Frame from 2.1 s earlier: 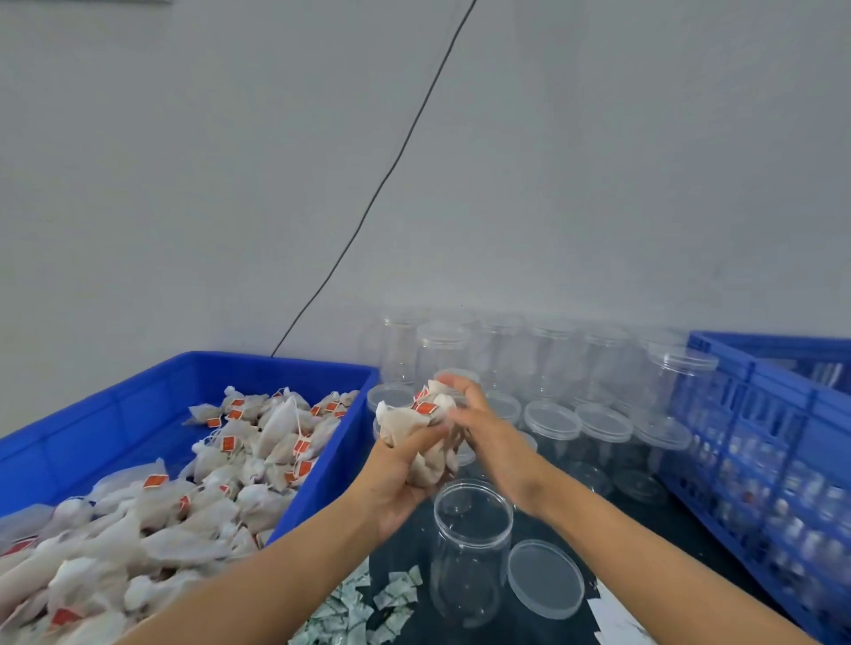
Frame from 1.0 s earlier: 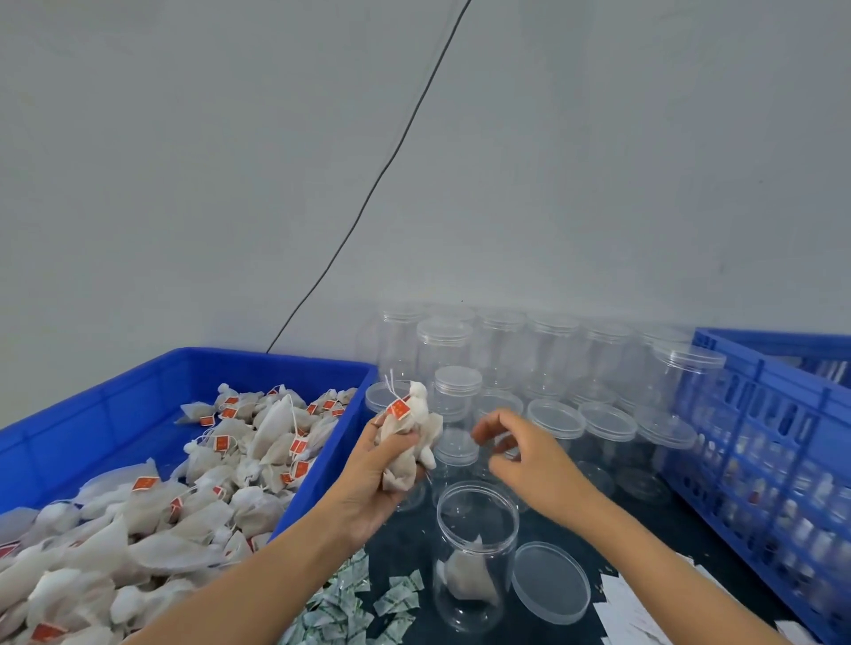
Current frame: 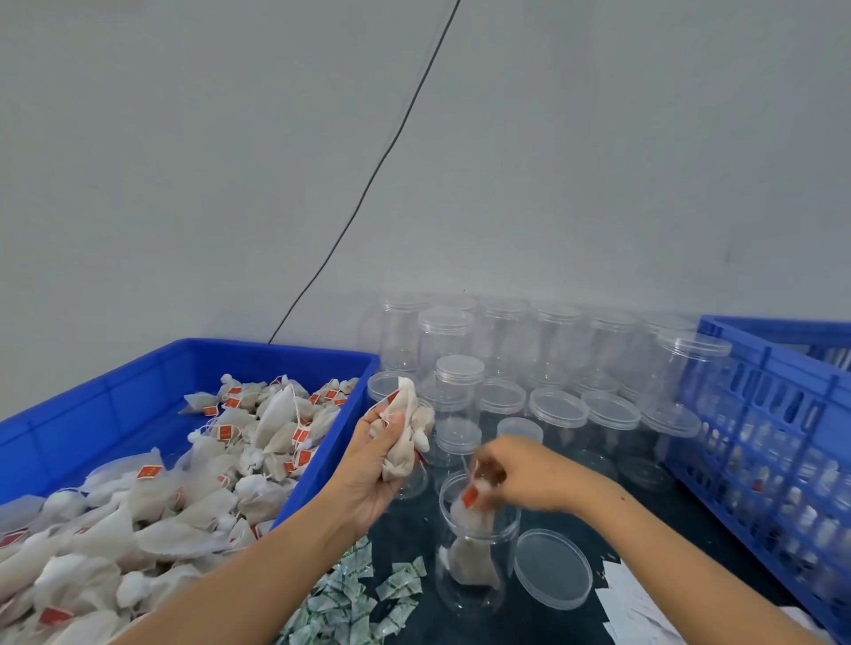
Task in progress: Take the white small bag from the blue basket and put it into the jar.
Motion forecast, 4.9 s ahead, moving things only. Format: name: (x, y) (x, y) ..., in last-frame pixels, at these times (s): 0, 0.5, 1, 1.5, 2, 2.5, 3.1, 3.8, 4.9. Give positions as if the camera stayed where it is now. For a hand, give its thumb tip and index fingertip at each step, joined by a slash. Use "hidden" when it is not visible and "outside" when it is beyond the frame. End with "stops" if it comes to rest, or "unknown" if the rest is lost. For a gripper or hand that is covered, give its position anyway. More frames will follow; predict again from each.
bunch of white tea bags: (404, 428) (405, 426) (404, 416) (399, 409) (409, 415) (420, 422) (407, 419) (413, 421) hidden
white tea bag with red tag: (473, 508) (462, 571) stops
white tea bag with red tag: hidden (401, 457) (415, 447) (460, 437) (468, 541) (471, 544) (471, 544) (471, 544) hidden
white tea bag with red tag: hidden hidden hidden hidden hidden (443, 413) (493, 412) (468, 514) (484, 548)
left hand: (406, 407)/(413, 407) (391, 405)/(425, 408) (392, 414)/(408, 403) (392, 412)/(400, 399) (399, 416)/(406, 400) (426, 424)/(431, 407) (421, 430)/(407, 391) (416, 432)/(406, 399) (269, 467)/(273, 470)
right hand: (467, 501)/(468, 491) (374, 478)/(385, 431) (416, 460)/(425, 441) (464, 462)/(479, 443) (470, 532)/(464, 532) (427, 396)/(435, 378) (482, 384)/(484, 394) (458, 479)/(460, 473) (503, 492)/(482, 492)

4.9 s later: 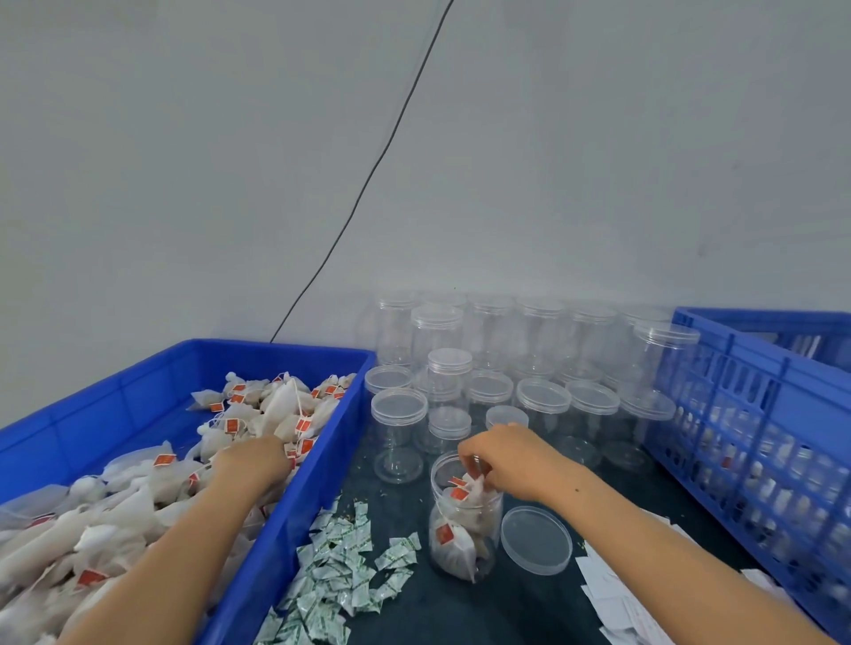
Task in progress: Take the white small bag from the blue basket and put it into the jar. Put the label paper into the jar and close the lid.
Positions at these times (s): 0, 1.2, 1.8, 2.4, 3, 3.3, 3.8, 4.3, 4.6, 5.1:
clear plastic jar: (465, 519) (465, 519) (465, 519) (465, 519) (471, 509) (472, 506) (486, 500) (484, 498) (472, 485) (454, 478)
clear round jar lid: (536, 540) (536, 540) (536, 540) (536, 540) (536, 540) (536, 540) (536, 540) (536, 540) (536, 540) (530, 506)
small green desiccant packet: hidden (397, 538) (462, 457) hidden hidden hidden hidden hidden hidden hidden
white paper label: hidden hidden hidden hidden (602, 571) (594, 545) (516, 464) (490, 492) (473, 484) (458, 479)
left hand: (275, 454)/(278, 457) (395, 558)/(377, 532) (456, 439)/(464, 432) (457, 435)/(448, 424) (497, 523)/(453, 463) (504, 543)/(450, 473) (516, 549)/(471, 471) (521, 544)/(471, 469) (502, 533)/(453, 461) (489, 517)/(438, 451)
right hand: (489, 469)/(469, 469) (517, 445)/(483, 455) (601, 492)/(568, 483) (592, 605)/(572, 556) (589, 579)/(579, 551) (605, 572)/(592, 564) (520, 448)/(519, 458) (481, 461)/(474, 450) (537, 455)/(540, 452) (511, 529)/(502, 468)

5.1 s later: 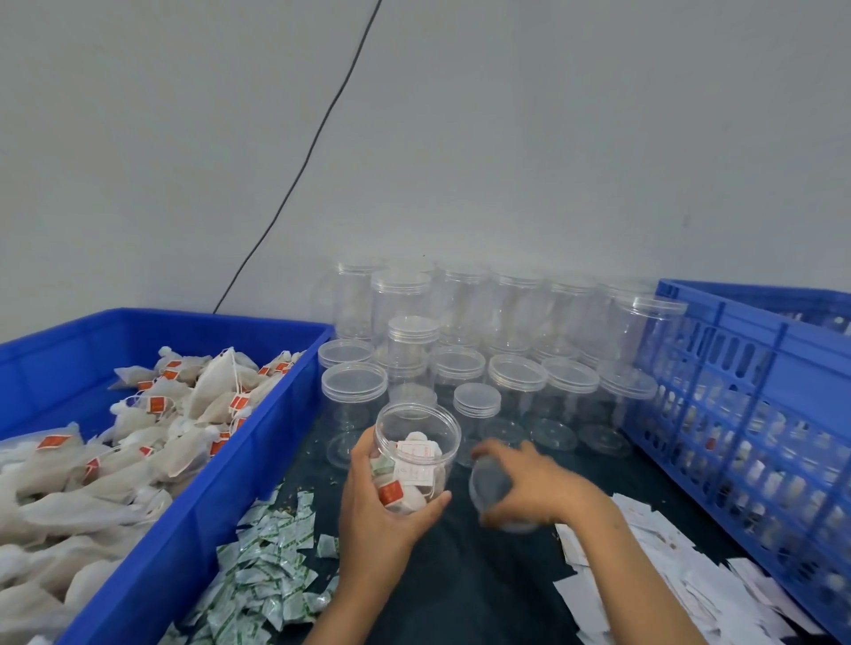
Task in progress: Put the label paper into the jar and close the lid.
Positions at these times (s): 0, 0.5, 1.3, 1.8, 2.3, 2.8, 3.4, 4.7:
clear plastic jar: (412, 460) (423, 457) (465, 385) (454, 413) (481, 429) (477, 396) (481, 421) (489, 386)
clear round jar lid: (500, 492) (446, 402) (521, 346) (507, 382) (526, 394) (536, 373) (531, 392) (550, 359)
white paper label: (418, 461) (431, 461) (482, 382) (474, 413) hidden hidden hidden (515, 395)
left hand: (453, 506)/(394, 429) (465, 505)/(395, 442) (467, 399)/(443, 359) (437, 385)/(454, 394) (463, 397)/(503, 458) (451, 363)/(464, 361) (454, 379)/(495, 439) (447, 357)/(484, 371)
right hand: (478, 519)/(469, 450) (423, 421)/(467, 397) (480, 353)/(523, 344) (479, 365)/(491, 342) (492, 405)/(476, 351) (517, 348)/(510, 322) (500, 389)/(480, 346) (530, 335)/(524, 310)

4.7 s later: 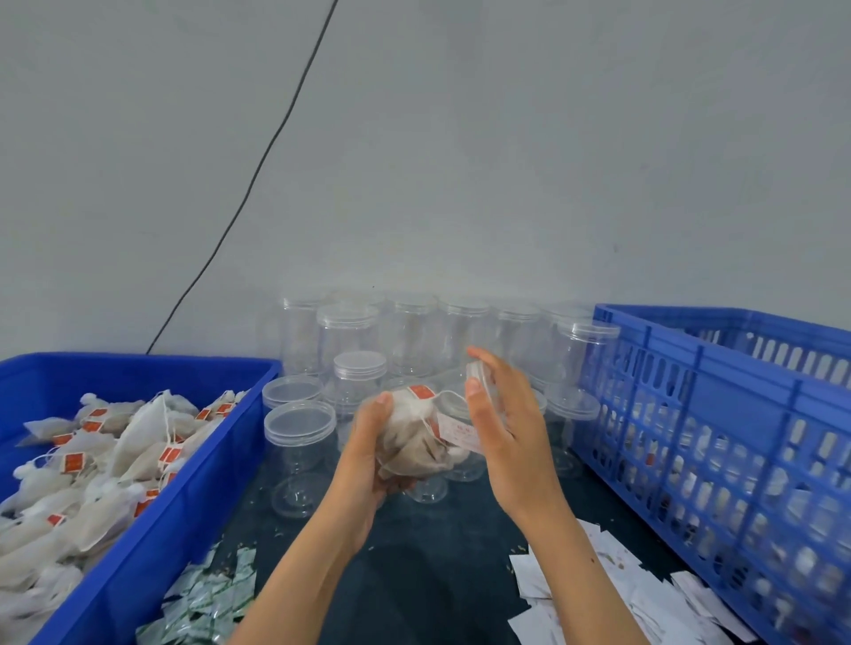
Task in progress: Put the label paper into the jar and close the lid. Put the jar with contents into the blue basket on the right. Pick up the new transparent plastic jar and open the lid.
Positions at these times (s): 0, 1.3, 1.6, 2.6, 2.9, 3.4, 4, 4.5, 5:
clear plastic jar: (432, 426) outside outside outside hidden hidden hidden hidden hidden
clear round jar lid: (485, 399) outside hidden hidden hidden hidden hidden hidden hidden
clear plastic jar: (581, 364) (581, 364) (581, 364) (581, 364) (581, 364) (581, 364) (583, 365) (504, 419) (437, 521)
clear round jar lid: (588, 328) (588, 328) (588, 328) (588, 328) (588, 328) (588, 328) (588, 328) (518, 367) (448, 463)
left hand: (390, 397)/(430, 407) outside outside outside outside (558, 380)/(549, 362) (587, 390)/(554, 341) (531, 445)/(473, 381) (472, 564)/(430, 480)
right hand: (469, 373)/(464, 346) outside outside outside outside (616, 370)/(614, 366) (589, 374)/(605, 355) (548, 390)/(521, 389) (420, 460)/(451, 438)

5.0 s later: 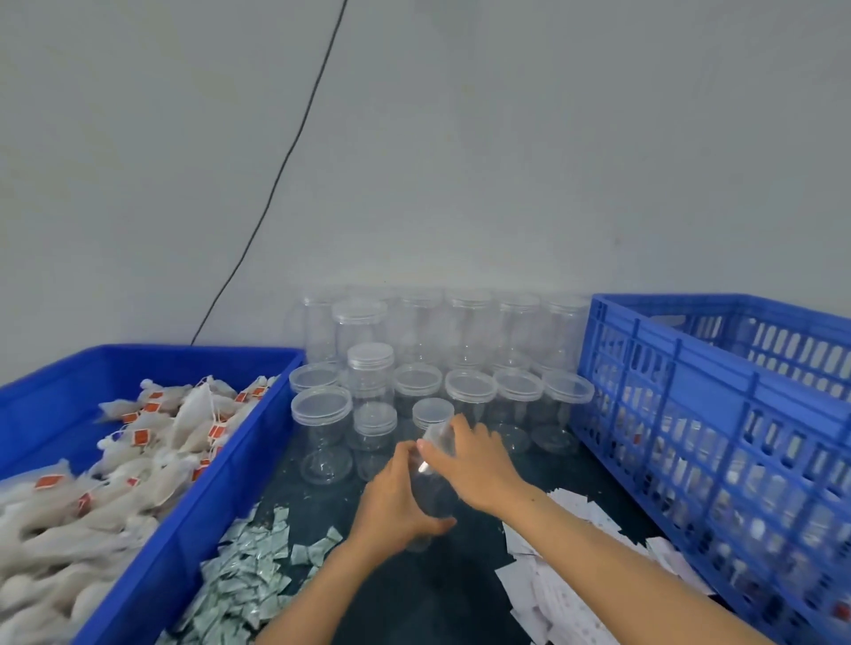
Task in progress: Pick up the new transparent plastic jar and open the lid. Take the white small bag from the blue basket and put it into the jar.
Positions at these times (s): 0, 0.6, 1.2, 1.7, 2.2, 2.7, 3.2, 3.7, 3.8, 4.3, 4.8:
clear plastic jar: (431, 489) (421, 501) (418, 497) (386, 511) (381, 510) (373, 501) stops
clear round jar lid: (443, 442) (452, 467) (445, 461) (452, 507) stops
bunch of white tea bags: hidden hidden hidden hidden hidden hidden (176, 480) (139, 434) (140, 437) (146, 452) (140, 462)
left hand: (461, 525)/(428, 456) (444, 541)/(426, 465) (440, 537)/(421, 460) (405, 556)/(382, 480) (394, 559)/(381, 484) (226, 417)/(251, 409) (196, 500)/(174, 475) (144, 451)/(153, 437) (144, 454)/(151, 441) (126, 521)/(141, 489) (123, 466)/(126, 483)
right hand: (419, 439)/(449, 420) (421, 470)/(434, 430) (453, 495)/(412, 423) (438, 530)/(468, 483) (461, 474)/(434, 435) (322, 392)/(294, 378) (212, 421)/(187, 408) (107, 437)/(142, 419) (102, 436)/(136, 428) (147, 458)/(134, 443) (122, 477)/(116, 473)

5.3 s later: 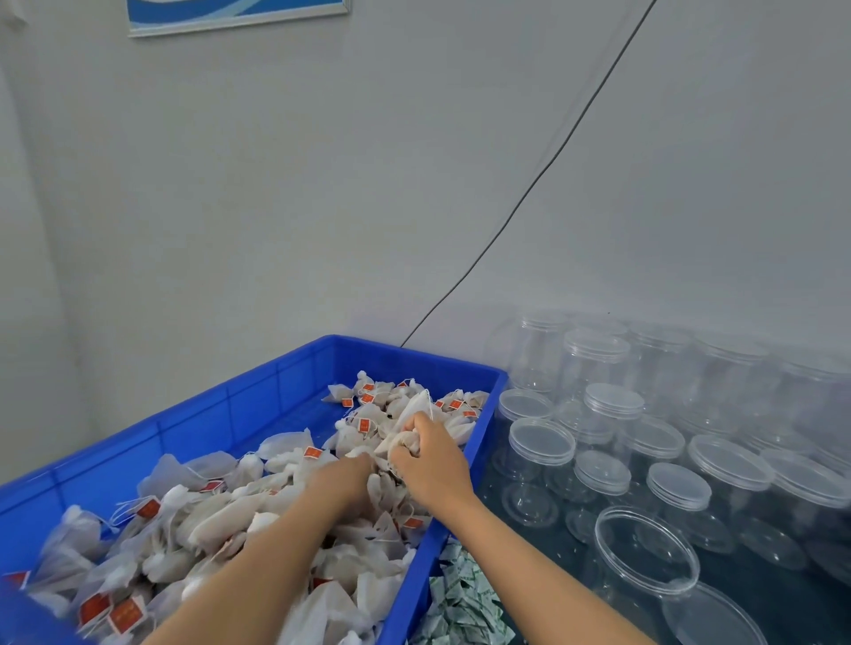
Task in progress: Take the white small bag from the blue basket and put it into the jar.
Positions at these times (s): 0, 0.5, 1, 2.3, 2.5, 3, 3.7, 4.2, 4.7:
bunch of white tea bags: (402, 447) (393, 453) (417, 439) (584, 457) (571, 457) (571, 467) (560, 441) (596, 468) (593, 460)
white tea bag with red tag: hidden hidden hidden (680, 470) (677, 483) (661, 628) stops
white tea bag with red tag: hidden hidden hidden hidden hidden hidden (665, 507) (633, 586) (633, 586)
white tea bag with red tag: hidden hidden hidden hidden hidden hidden hidden (615, 480) (647, 490)
left hand: (376, 510)/(373, 470) (387, 457)/(399, 437) (400, 424)/(415, 422) (617, 459)/(602, 447) (602, 452)/(587, 444) (574, 465)/(577, 452) (583, 450)/(576, 433) (605, 460)/(617, 458) (593, 456)/(601, 455)
right hand: (394, 440)/(397, 432) (387, 447)/(386, 416) (431, 420)/(426, 418) (665, 477)/(669, 440) (667, 473)/(663, 469) (631, 470)/(623, 460) (649, 465)/(655, 466) (597, 478)/(596, 461) (645, 476)/(669, 448)

